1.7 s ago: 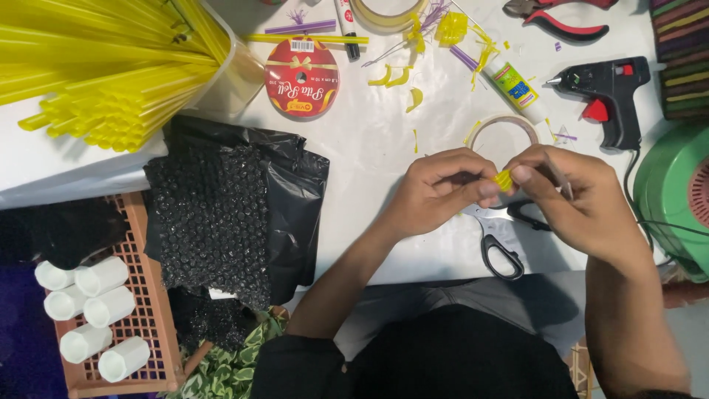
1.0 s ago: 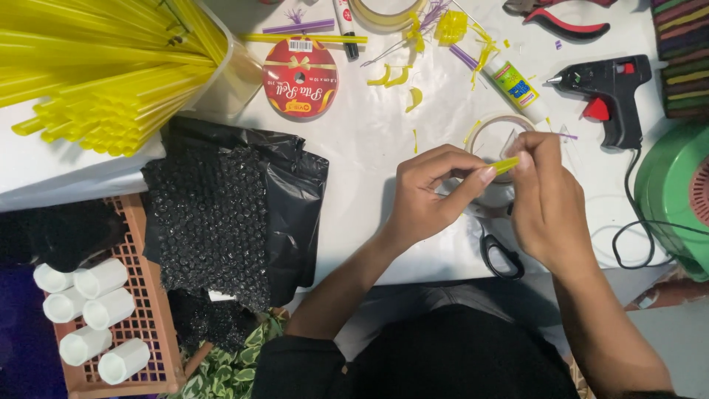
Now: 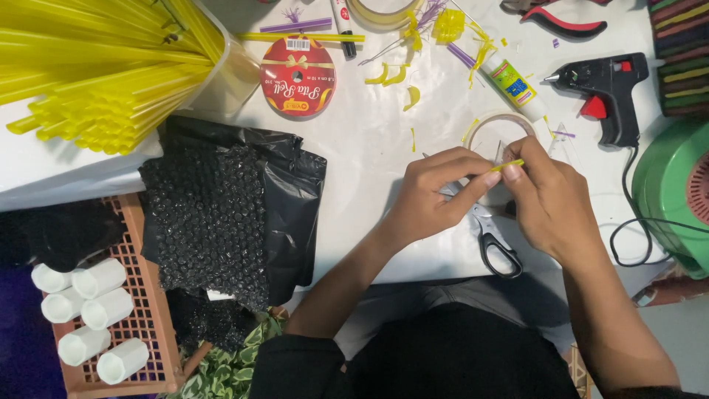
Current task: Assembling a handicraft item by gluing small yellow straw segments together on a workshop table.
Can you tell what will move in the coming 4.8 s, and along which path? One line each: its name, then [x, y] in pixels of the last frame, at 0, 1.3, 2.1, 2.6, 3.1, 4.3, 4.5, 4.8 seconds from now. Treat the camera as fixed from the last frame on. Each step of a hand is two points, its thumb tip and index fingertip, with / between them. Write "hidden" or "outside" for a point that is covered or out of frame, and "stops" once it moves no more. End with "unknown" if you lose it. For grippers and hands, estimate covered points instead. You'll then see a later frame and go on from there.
clear plastic ruler: [505, 164] [508, 177] [507, 190] [561, 213] [511, 174] [529, 248] [534, 255] [560, 246]
yellow straw petal: [506, 165] [517, 183] [512, 187] [509, 190] [510, 172] [505, 187] [510, 195] [505, 208]
left hand: [493, 176]/[496, 177] [491, 191]/[496, 191] [491, 194]/[503, 188] [489, 189]/[499, 184] [486, 177]/[495, 173] [492, 195]/[504, 190] [489, 197]/[504, 194] [482, 197]/[497, 196]
right hand: [512, 166]/[511, 169] [503, 176]/[520, 184] [505, 175]/[514, 208] [601, 155]/[560, 205] [496, 174]/[525, 181] [514, 176]/[477, 214] [523, 178]/[509, 226] [602, 170]/[570, 219]

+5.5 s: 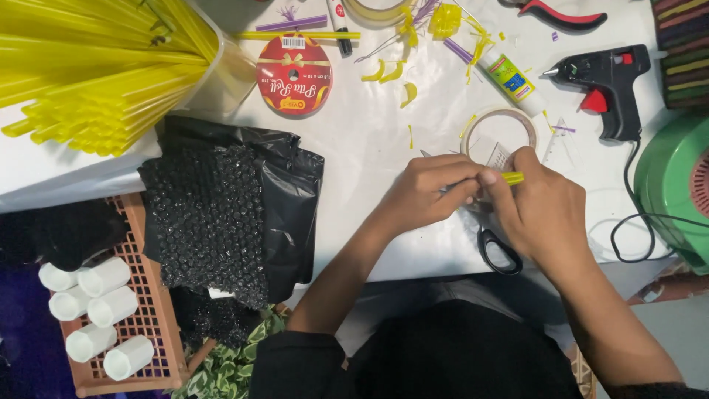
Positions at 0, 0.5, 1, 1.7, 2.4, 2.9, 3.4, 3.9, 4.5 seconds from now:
clear plastic ruler: [504, 177] [522, 223] [550, 200] [510, 167] [503, 173] [498, 176] [548, 197] [496, 173] [550, 182]
yellow straw petal: [510, 177] [500, 188] [496, 162] [510, 173] [513, 165] [511, 167] [503, 166] stops
left hand: [473, 180]/[487, 183] [489, 193]/[496, 194] [476, 173]/[485, 169] [485, 180]/[497, 176] [484, 176]/[487, 180] [485, 177]/[497, 176] [482, 172]/[489, 172] [482, 175]/[487, 173] [477, 169]/[484, 165]
right hand: [489, 171]/[519, 180] [512, 171]/[502, 207] [531, 165]/[536, 178] [485, 174]/[520, 176] [499, 162]/[511, 184] [505, 158]/[493, 188] [550, 147]/[530, 175] [491, 163]/[504, 187] [563, 152]/[545, 181]

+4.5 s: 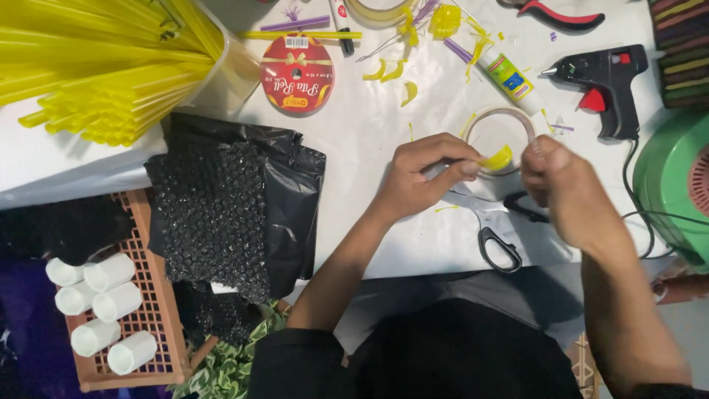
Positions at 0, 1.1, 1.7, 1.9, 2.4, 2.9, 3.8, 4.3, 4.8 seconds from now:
clear plastic ruler: [545, 177] [502, 168] [621, 162] [594, 178] [493, 166] [599, 179] [531, 175] stops
yellow straw petal: [497, 160] [501, 161] [488, 147] [495, 151] [499, 157] [495, 154] [479, 130] [500, 158] [494, 152]
left hand: [474, 165]/[481, 162] [479, 171]/[483, 163] [467, 158]/[472, 159] [477, 165]/[479, 160] [480, 170]/[485, 167] [475, 165]/[480, 158] [467, 146]/[466, 144] [478, 167]/[482, 158] [480, 166]/[483, 165]
right hand: [558, 149]/[541, 178] [480, 176]/[512, 171] [686, 92]/[630, 145] [616, 116]/[581, 161] [488, 157]/[511, 183] [617, 113]/[585, 164] [502, 146]/[503, 124] [500, 158]/[504, 159] [502, 142]/[500, 131]

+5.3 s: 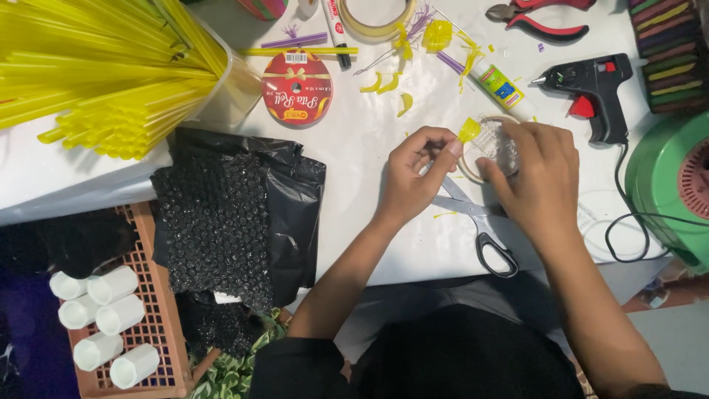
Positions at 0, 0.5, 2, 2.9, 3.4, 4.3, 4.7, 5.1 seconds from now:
clear plastic ruler: [523, 177] [512, 178] [489, 177] [523, 181] stops
yellow straw petal: [469, 131] [494, 148] [494, 167] [487, 158] [499, 167] [453, 116] [424, 105] [434, 105]
left hand: [456, 147]/[457, 149] [474, 163]/[477, 159] [480, 179]/[481, 176] [460, 156]/[471, 158] [481, 177]/[488, 171] [440, 133]/[441, 132] [426, 116]/[423, 123] [407, 115]/[400, 115]
right hand: [483, 162]/[504, 124] [508, 163]/[490, 127] [486, 172]/[484, 176] [506, 170]/[493, 125] [501, 183]/[501, 125] [481, 135]/[501, 88] [472, 144]/[480, 126] [488, 149]/[496, 133]

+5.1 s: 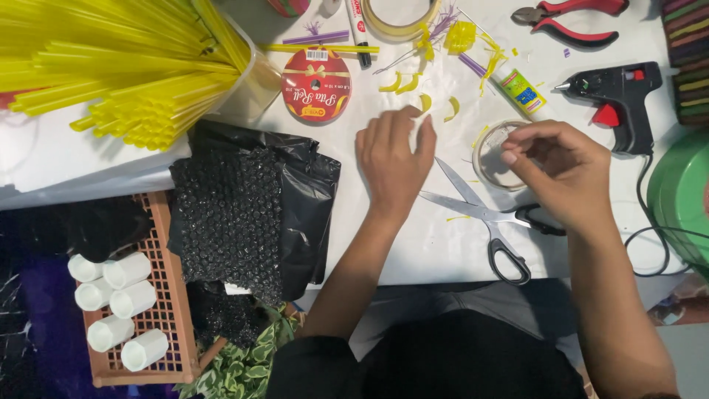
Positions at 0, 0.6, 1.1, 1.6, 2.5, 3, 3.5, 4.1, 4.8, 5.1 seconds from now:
yellow straw petal: [425, 102] [472, 121] [469, 123] [451, 108] stops
yellow straw petal: [392, 84] [392, 84] [392, 84] [392, 84] [399, 83] [426, 86] [449, 96] [435, 98] [451, 100] [538, 61]
left hand: [424, 117]/[417, 117] [463, 135]/[469, 132] [477, 139]/[466, 141] [443, 119]/[441, 119] [395, 95]/[394, 80] [422, 111]/[404, 90] [447, 126]/[423, 105] [435, 115]/[415, 101] [448, 128]/[439, 113] [457, 128]/[456, 118]
right hand: [506, 155]/[515, 139] [514, 155]/[523, 137] [511, 157]/[518, 141] [515, 149]/[517, 134] [494, 146]/[496, 136] [432, 108]/[433, 101] [457, 115]/[453, 106] [582, 45]/[576, 45] [449, 122]/[455, 108] [518, 74]/[535, 75]

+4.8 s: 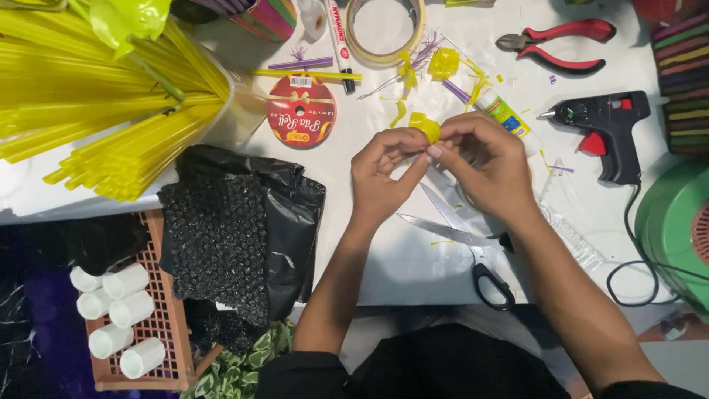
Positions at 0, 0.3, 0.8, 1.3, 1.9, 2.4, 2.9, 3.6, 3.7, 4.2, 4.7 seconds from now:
yellow straw petal: [432, 131] [432, 131] [432, 131] [432, 131] [432, 131] [432, 131] [432, 131] [432, 131] [432, 131] [417, 128] [464, 111]
yellow straw petal: [430, 132] [518, 95] [445, 132] [435, 141] [434, 150] [425, 144] [427, 151] [428, 150] [413, 138] [404, 74] [428, 65]
left hand: [430, 155]/[420, 141] [437, 158]/[435, 149] [439, 158]/[434, 137] [437, 163]/[439, 149] [437, 161]/[436, 147] [434, 158]/[436, 147] [433, 173]/[433, 168] [432, 168]/[430, 161] [422, 154]/[418, 146] [412, 101]/[412, 94] [423, 94]/[423, 89]
right hand: [431, 149]/[438, 135] [500, 103]/[517, 106] [452, 149]/[450, 136] [447, 160]/[461, 135] [446, 160]/[463, 136] [441, 156]/[439, 154] [437, 164]/[436, 157] [434, 170]/[438, 154] [450, 153]/[450, 137] [425, 148]/[422, 138] [450, 125]/[462, 124]

